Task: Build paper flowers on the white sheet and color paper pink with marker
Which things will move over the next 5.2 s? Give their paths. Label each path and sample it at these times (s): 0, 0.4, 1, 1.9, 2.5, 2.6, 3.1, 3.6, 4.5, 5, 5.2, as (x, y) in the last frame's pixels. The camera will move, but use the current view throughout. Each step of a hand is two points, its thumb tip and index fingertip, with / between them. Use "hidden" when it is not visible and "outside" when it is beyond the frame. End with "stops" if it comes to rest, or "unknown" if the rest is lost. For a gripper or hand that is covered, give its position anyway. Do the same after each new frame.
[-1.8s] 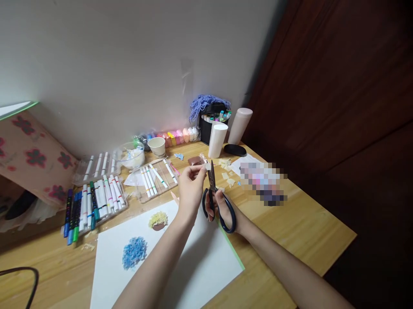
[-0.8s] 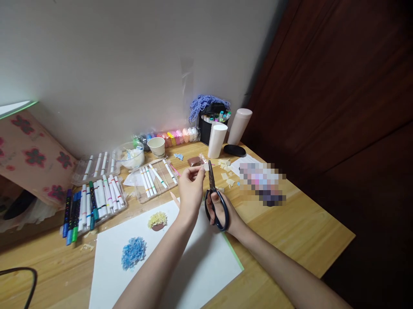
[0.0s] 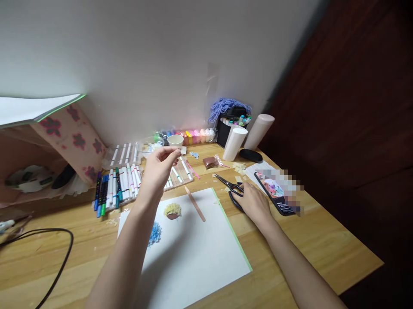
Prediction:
wooden craft stick: (196, 204) (196, 204) (196, 213) (198, 212) (195, 216) (195, 217) (195, 217) (192, 218) (185, 209) (182, 205) (183, 206)
small pale yellow paper piece: (183, 151) (155, 192) (159, 210) (176, 217) (177, 217) (177, 217) (175, 218) (175, 218) hidden hidden hidden
left hand: (184, 153)/(181, 152) (157, 189)/(157, 191) (161, 207)/(163, 211) (172, 216)/(176, 219) (171, 216)/(177, 219) (171, 216)/(177, 218) (158, 190)/(159, 197) (156, 192)/(155, 201) stops
right hand: (234, 191)/(239, 191) (231, 189)/(231, 188) (193, 201)/(196, 204) (188, 215)/(189, 216) (188, 218)/(186, 221) (187, 217)/(185, 221) (187, 217)/(185, 219) (186, 217)/(182, 220) (180, 212)/(181, 214) (178, 207)/(179, 212) (179, 208)/(180, 213)

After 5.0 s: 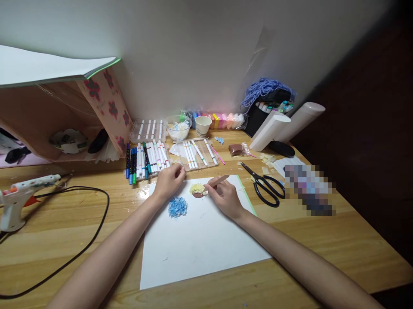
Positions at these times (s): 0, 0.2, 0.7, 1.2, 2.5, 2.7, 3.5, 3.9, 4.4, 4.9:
black scissors: (260, 181) (260, 181) (260, 181) (260, 181) (273, 175) (277, 179) (268, 181) (269, 181) (274, 180) (260, 178)
wooden craft stick: (216, 183) (217, 184) (241, 188) (321, 162) (236, 193) stops
small pale yellow paper piece: hidden hidden hidden hidden (254, 147) (255, 146) (257, 154) (256, 154) (258, 154) (202, 175)
left hand: (184, 169)/(181, 178) (184, 169)/(181, 178) (184, 169)/(181, 178) (235, 164)/(233, 167) (251, 150)/(247, 153) (253, 147)/(249, 150) (256, 157)/(252, 159) (254, 158)/(252, 159) (254, 155)/(250, 158) (204, 175)/(198, 178)
right hand: (207, 185)/(207, 190) (208, 186)/(208, 190) (226, 185)/(223, 190) (302, 157)/(288, 155) (264, 178)/(269, 183) (293, 169)/(258, 183) (283, 178)/(254, 191) (278, 180)/(253, 192) (281, 168)/(256, 190) (259, 182)/(266, 182)

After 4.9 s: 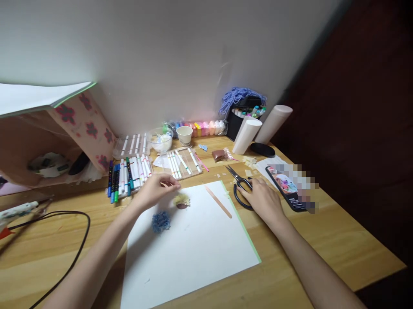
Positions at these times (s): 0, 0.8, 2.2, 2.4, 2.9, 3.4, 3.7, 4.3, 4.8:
wooden craft stick: (219, 202) (214, 194) (212, 215) (211, 216) (210, 215) (210, 214) (208, 214) (205, 208) (229, 193)
small pale yellow paper piece: (181, 188) (185, 207) (188, 209) (188, 210) (186, 208) (186, 208) (186, 208) hidden hidden
left hand: (183, 187)/(179, 191) (184, 208)/(185, 209) (185, 208)/(189, 211) (186, 207)/(189, 209) (174, 185)/(175, 188) (162, 181)/(161, 194) stops
right hand: (242, 187)/(249, 186) (216, 196)/(215, 195) (206, 206)/(206, 223) (204, 208)/(205, 224) (204, 207)/(205, 222) (204, 207)/(204, 222) (203, 207)/(203, 221) (198, 198)/(203, 216) (223, 191)/(218, 194)

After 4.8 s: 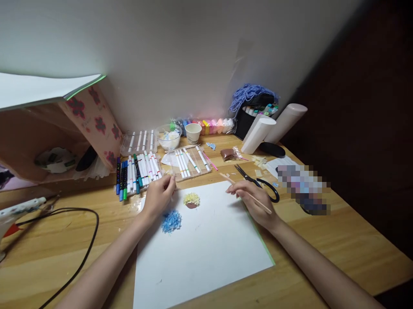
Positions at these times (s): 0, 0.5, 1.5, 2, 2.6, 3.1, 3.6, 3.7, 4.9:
black scissors: (254, 182) (254, 182) (295, 169) (288, 169) (262, 183) (256, 188) (253, 188) (253, 188) (252, 183)
wooden craft stick: (245, 193) (223, 206) stops
small pale yellow paper piece: hidden hidden hidden (264, 166) (253, 157) (254, 159) (253, 157) (252, 157) (180, 205)
left hand: (175, 177)/(173, 192) (227, 170)/(225, 179) (261, 171)/(263, 173) (268, 165)/(262, 169) (253, 154)/(249, 158) (254, 157)/(251, 160) (254, 157)/(252, 160) (253, 157)/(251, 160) (176, 204)/(179, 206)
right hand: (238, 191)/(232, 194) (242, 192)/(232, 191) (316, 155)/(286, 170) (272, 167)/(275, 170) (279, 169)/(252, 185) (274, 183)/(248, 194) (262, 188)/(247, 198) (260, 186)/(246, 198) (249, 185)/(253, 182)

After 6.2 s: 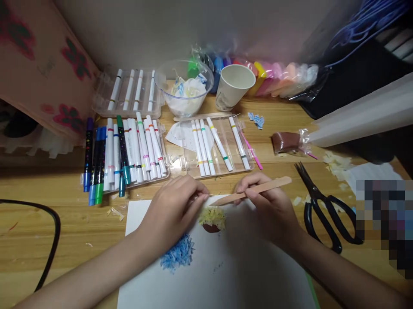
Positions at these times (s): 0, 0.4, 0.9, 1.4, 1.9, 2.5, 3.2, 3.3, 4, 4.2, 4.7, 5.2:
wooden craft stick: (252, 191) (256, 197) (263, 197) (273, 196) (256, 219) (250, 217) (277, 237) (270, 237) (260, 238) (262, 239) (269, 248) (257, 240)
small pale yellow paper piece: (210, 200) (211, 201) (211, 200) (211, 199) (207, 194) (214, 246) (218, 236) (217, 236) (208, 235) (211, 239) (213, 238) (212, 235)
left hand: (204, 196)/(205, 199) (205, 197)/(205, 201) (206, 195)/(206, 200) (207, 196)/(207, 197) (205, 194)/(202, 190) (207, 247)/(206, 247) (207, 232)/(210, 233) (207, 232)/(210, 234) (199, 229)/(199, 231) (209, 238)/(202, 235) (206, 239)/(202, 240) (202, 233)/(201, 236)
right hand: (244, 187)/(240, 194) (248, 194)/(243, 199) (252, 194)/(248, 200) (265, 192)/(260, 198) (253, 223)/(243, 228) (256, 224)/(244, 224) (282, 250)/(261, 249) (274, 248)/(257, 250) (261, 250)/(246, 253) (263, 251)/(248, 254) (268, 258)/(254, 265) (256, 249)/(245, 258)

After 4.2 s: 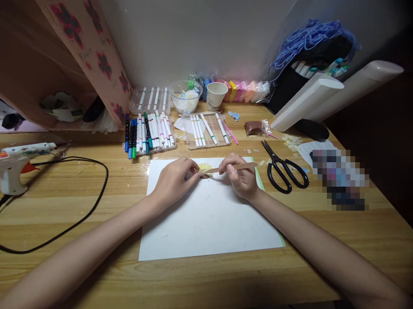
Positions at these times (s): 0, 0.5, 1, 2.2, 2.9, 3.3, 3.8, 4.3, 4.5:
wooden craft stick: (230, 168) (234, 171) (228, 169) (219, 163) (271, 158) (244, 171) (243, 174) (241, 172) (247, 167)
left hand: (200, 173)/(197, 173) (199, 175)/(197, 178) (197, 173)/(196, 176) (179, 161)/(175, 167) (178, 159)/(177, 168) (178, 157)/(181, 165) stops
right hand: (227, 165)/(221, 173) (229, 168)/(224, 176) (224, 166)/(219, 174) (209, 163)/(211, 168) (268, 152)/(259, 149) (243, 165)/(236, 171) (238, 171)/(231, 173) (237, 171)/(232, 172) (248, 166)/(240, 166)

